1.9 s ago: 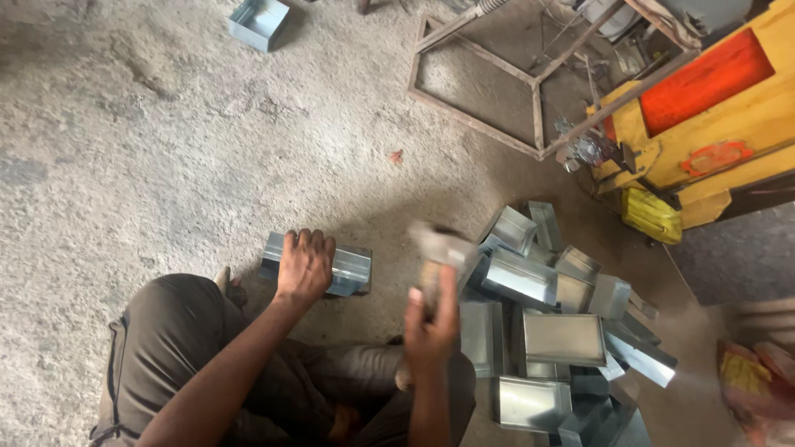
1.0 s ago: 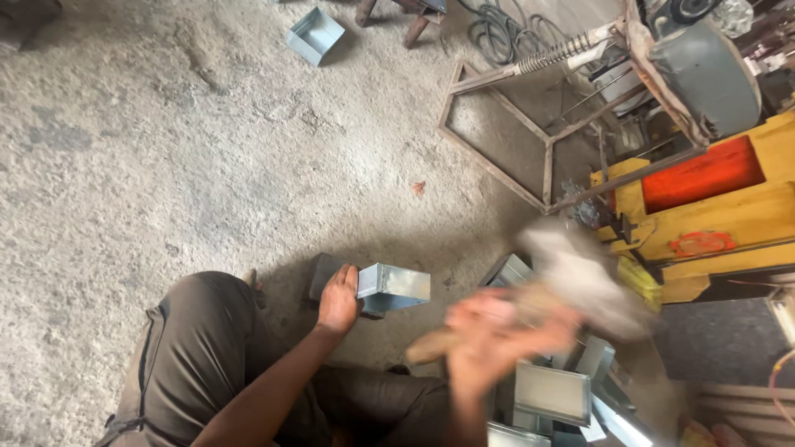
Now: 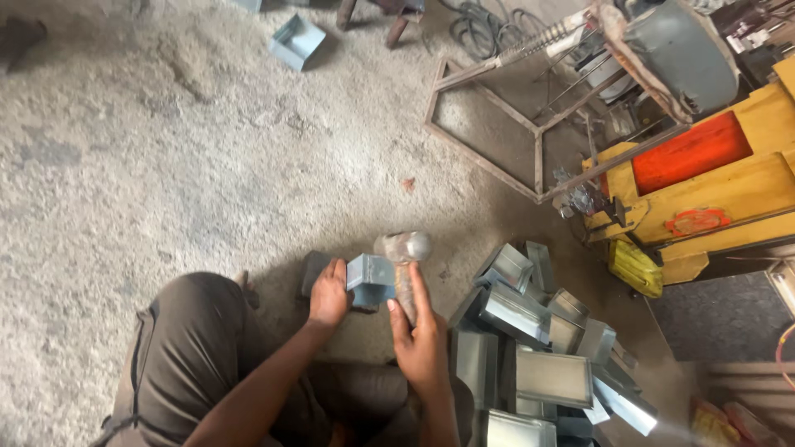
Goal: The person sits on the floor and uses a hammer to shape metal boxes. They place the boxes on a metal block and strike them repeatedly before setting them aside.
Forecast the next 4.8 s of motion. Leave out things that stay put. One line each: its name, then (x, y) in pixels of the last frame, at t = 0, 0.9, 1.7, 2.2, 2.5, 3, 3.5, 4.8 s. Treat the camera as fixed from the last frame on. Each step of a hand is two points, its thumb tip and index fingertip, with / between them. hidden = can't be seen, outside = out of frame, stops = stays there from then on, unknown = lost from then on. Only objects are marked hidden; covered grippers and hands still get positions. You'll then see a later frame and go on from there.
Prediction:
hammer with wooden handle: (404, 263) (496, 308) (440, 289) (449, 295) (377, 278) (473, 290) (396, 276) (439, 301)
open sheet-metal box: (373, 281) (359, 275) (354, 278) (315, 264) (298, 255) (333, 307) (336, 326) (349, 274)
left hand: (345, 288)/(343, 265) (326, 272)/(339, 252) (326, 270)/(340, 255) (320, 236)/(312, 232) (307, 234)/(296, 225) (341, 306)/(356, 307) (340, 319)/(352, 323) (329, 264)/(330, 258)
right hand: (392, 301)/(414, 263) (470, 343)/(506, 315) (429, 321)/(452, 285) (430, 327)/(454, 298) (371, 310)/(383, 279) (449, 330)/(480, 296) (390, 313)/(407, 277) (426, 325)/(453, 297)

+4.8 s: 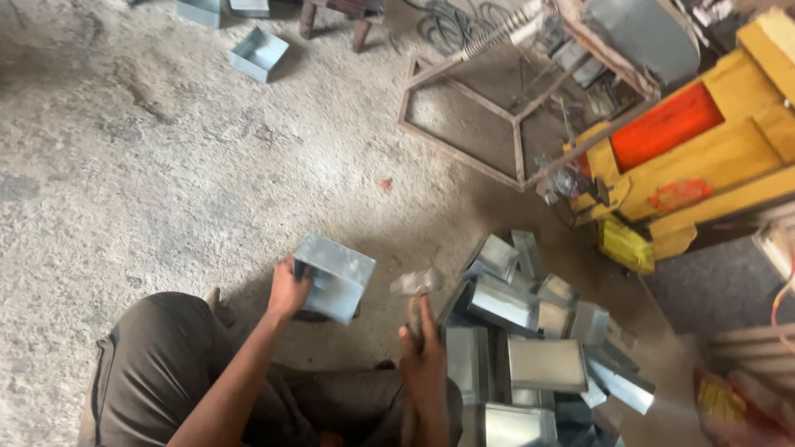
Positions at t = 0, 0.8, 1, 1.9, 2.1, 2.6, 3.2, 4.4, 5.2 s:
hammer with wooden handle: (415, 296) (413, 285) (394, 276) (404, 272) (403, 286) (405, 280) (372, 264) (359, 274) (415, 316)
open sheet-metal box: (332, 279) (339, 280) (338, 281) (332, 279) (332, 282) (338, 279) (345, 280) (341, 283) (313, 280)
left hand: (310, 272)/(311, 266) (308, 275)/(309, 258) (307, 276)/(309, 261) (302, 271)/(307, 262) (304, 273)/(308, 262) (306, 274)/(306, 264) (315, 285)/(311, 270) (313, 287)/(309, 274) (302, 294)/(293, 284)
right hand: (405, 321)/(428, 290) (398, 320)/(416, 285) (397, 310)/(416, 278) (399, 310)/(413, 272) (396, 322)/(411, 285) (396, 314)/(413, 279) (366, 305)/(376, 267) (351, 311)/(367, 275) (403, 325)/(421, 307)

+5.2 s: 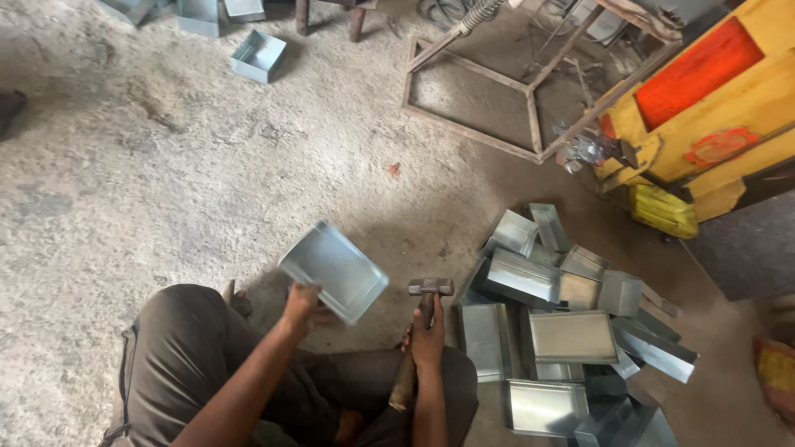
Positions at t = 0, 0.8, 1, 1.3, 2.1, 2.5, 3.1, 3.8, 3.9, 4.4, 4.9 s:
hammer with wooden handle: (427, 302) (414, 299) (409, 305) (407, 293) (367, 283) (354, 274) (388, 304) (422, 258) (430, 256) (415, 270) (412, 250)
open sheet-metal box: (333, 272) (326, 276) (322, 285) (313, 240) outside stops
open sheet-metal box: (486, 341) (486, 341) (486, 341) (486, 341) (486, 341) (486, 341) (390, 246) (343, 247) (345, 248) (346, 252) (337, 279)
left hand: (318, 282)/(311, 275) (322, 292)/(326, 302) (319, 301)/(328, 301) (309, 261)/(309, 253) (331, 225)/(318, 206) (437, 289)/(456, 287) (349, 270)/(357, 266) (358, 252)/(337, 217) (357, 253)/(340, 219) (351, 256)/(344, 223) (342, 291)/(338, 245)
right hand: (415, 310)/(434, 293) (402, 319)/(418, 293) (398, 322)/(412, 299) (397, 313)/(410, 292) (355, 312)/(366, 287) (350, 299)/(355, 291) (377, 326)/(389, 301) (401, 296)/(431, 268) (406, 290)/(437, 262) (401, 303)/(423, 275) (396, 286)/(419, 256)

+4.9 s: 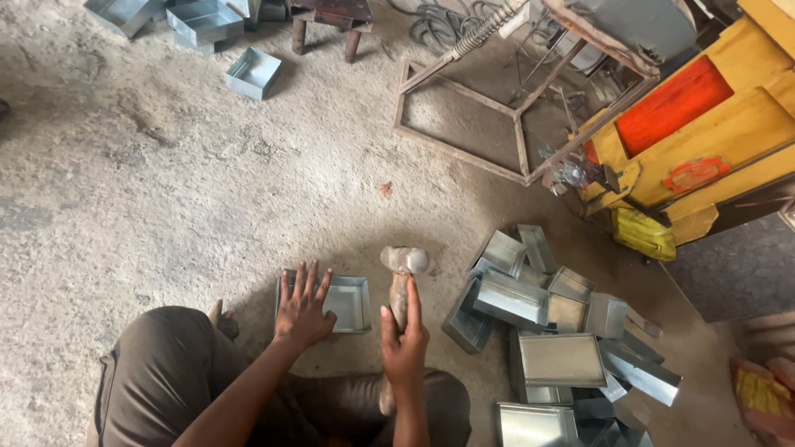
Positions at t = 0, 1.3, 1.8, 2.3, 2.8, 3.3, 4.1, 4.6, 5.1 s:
hammer with wooden handle: (402, 276) (390, 291) (397, 295) (384, 308) (420, 296) (442, 301) (347, 289) (392, 298) (380, 280)
open sheet-metal box: (327, 304) (332, 259) (320, 295) (318, 314) (326, 303) (307, 315) (334, 307) (298, 316) (321, 300)
left hand: (331, 315)/(327, 269) (348, 282)/(335, 243) (340, 315)/(330, 269) (315, 292)/(323, 267) (319, 301)/(320, 278) (290, 298)/(291, 257) (300, 309)/(300, 290) (307, 285)/(314, 269) (324, 275)/(331, 259)
right hand: (385, 311)/(409, 282) (380, 323)/(398, 292) (385, 330)/(406, 300) (375, 340)/(392, 311) (402, 336)/(429, 306) (414, 337)/(451, 311) (334, 324)/(356, 290) (382, 335)/(408, 301) (385, 308)/(402, 266)

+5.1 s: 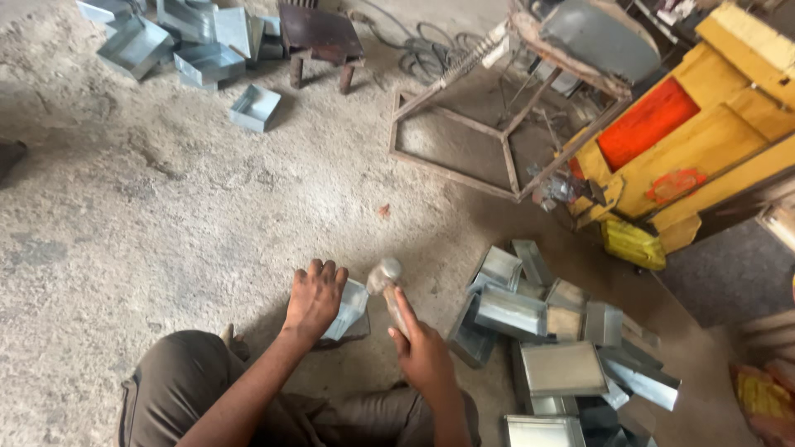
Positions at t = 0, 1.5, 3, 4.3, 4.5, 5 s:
hammer with wooden handle: (388, 288) (368, 285) (405, 276) (451, 297) (490, 286) (336, 296)
open sheet-metal box: (338, 307) (351, 306) (318, 305) (346, 313) (363, 312) (363, 316)
left hand: (331, 286)/(338, 270) (317, 321)/(314, 308) (318, 302)/(321, 283) (299, 327)/(295, 310) (316, 330)/(309, 308) (317, 330)/(310, 306)
right hand: (394, 315)/(409, 274) (363, 323)/(378, 290) (400, 317)/(415, 285) (427, 350)/(464, 312) (423, 331)/(486, 310) (336, 344)/(348, 309)

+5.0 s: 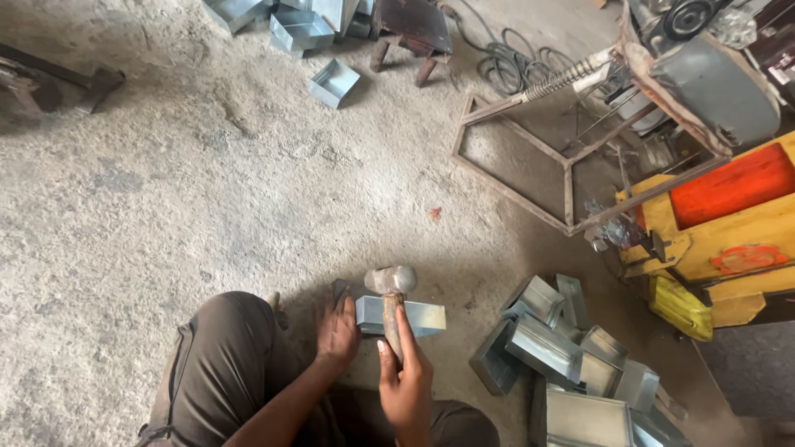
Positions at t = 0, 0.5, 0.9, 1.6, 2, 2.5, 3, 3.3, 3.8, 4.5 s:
hammer with wooden handle: (391, 296) (401, 314) (500, 297) (436, 307) (463, 295) (394, 297) (399, 314) (468, 314) (445, 302) (480, 314)
open sheet-metal box: (397, 317) (399, 310) (381, 304) (381, 307) (395, 313) (395, 319) (391, 315) (374, 301) (379, 307) (354, 298)
left hand: (351, 320)/(348, 295) (350, 311)/(349, 287) (383, 286)/(391, 274) (387, 285)/(394, 277) (354, 312)/(357, 286) (352, 320)/(350, 293) (346, 314)/(347, 291) (371, 288)/(377, 276) (381, 285)/(384, 278) (360, 292)/(364, 280)
right hand: (384, 343)/(401, 310) (391, 349)/(408, 323) (470, 351)/(505, 319) (433, 347)/(458, 315) (446, 355)/(480, 316) (386, 328)/(402, 297) (387, 353)/(409, 326) (448, 368)/(483, 340) (435, 342)/(455, 312) (463, 365)/(501, 335)

